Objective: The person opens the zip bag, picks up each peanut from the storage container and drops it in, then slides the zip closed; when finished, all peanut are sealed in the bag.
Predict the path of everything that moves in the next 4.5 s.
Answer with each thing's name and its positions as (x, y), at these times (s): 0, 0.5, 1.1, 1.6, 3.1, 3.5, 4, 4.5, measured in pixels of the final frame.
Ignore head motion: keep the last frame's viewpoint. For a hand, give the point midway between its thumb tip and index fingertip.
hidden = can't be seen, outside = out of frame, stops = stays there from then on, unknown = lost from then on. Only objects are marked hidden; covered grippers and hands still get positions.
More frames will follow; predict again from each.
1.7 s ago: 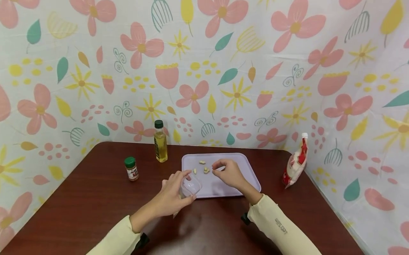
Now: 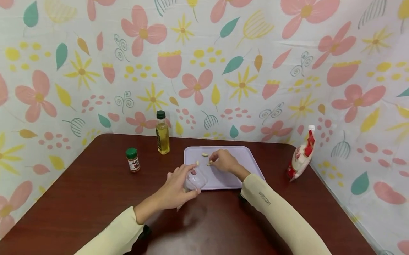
right hand: (216, 163) (218, 166) (215, 167) (210, 172) (218, 163) (216, 167) (217, 168) (214, 165)

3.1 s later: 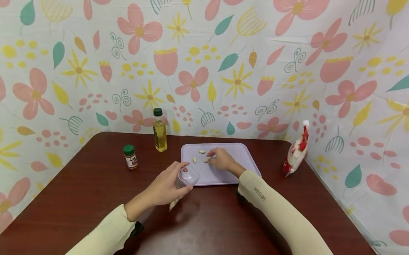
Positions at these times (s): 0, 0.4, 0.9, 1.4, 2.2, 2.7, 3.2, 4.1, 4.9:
pale peanut: (206, 161) (206, 163) (208, 162) (203, 159) (193, 161) hidden hidden hidden hidden
right hand: (215, 160) (213, 163) (214, 164) (210, 161) (201, 164) (202, 163) (206, 157) (201, 158) (202, 160)

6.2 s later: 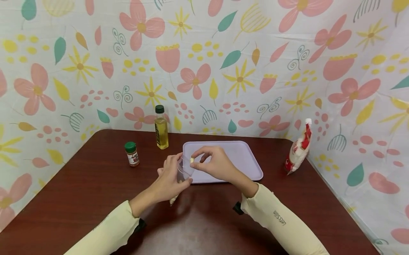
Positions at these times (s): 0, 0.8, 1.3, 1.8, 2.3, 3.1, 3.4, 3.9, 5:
right hand: (197, 163) (209, 153) (215, 147) (212, 151) (210, 153) (208, 154) (207, 156) (205, 156) (201, 168)

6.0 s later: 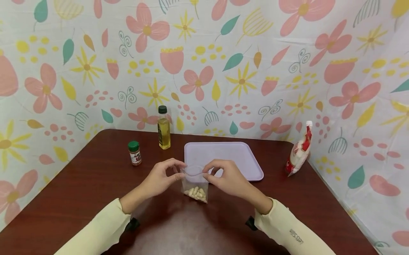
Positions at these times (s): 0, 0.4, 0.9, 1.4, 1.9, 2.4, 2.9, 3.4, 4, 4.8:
clear zip bag: (195, 184) (199, 181) (197, 184) (200, 182) (201, 183) (202, 183) (204, 186) (203, 185) (203, 186) (202, 188)
left hand: (193, 172) (196, 178) (194, 174) (194, 171) (197, 171) (195, 173) (198, 174) (199, 174) stops
right hand: (209, 175) (214, 175) (215, 173) (219, 170) (221, 168) (220, 168) (224, 168) (223, 171) (207, 171) (203, 174)

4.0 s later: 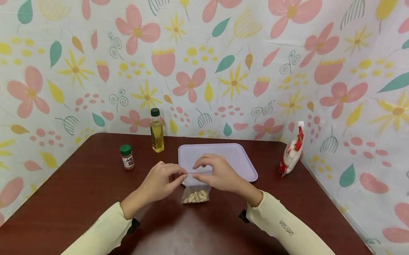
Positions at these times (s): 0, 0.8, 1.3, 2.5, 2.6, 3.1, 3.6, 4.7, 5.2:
clear zip bag: (196, 189) (196, 191) (195, 190) (197, 188) (196, 187) (198, 189) (197, 187) (183, 183) (169, 186)
left hand: (193, 176) (195, 177) (196, 176) (190, 178) (190, 178) (189, 179) (187, 176) (177, 167) (162, 173)
right hand: (200, 173) (196, 177) (198, 177) (211, 175) (213, 175) (218, 176) (218, 172) (208, 169) (194, 171)

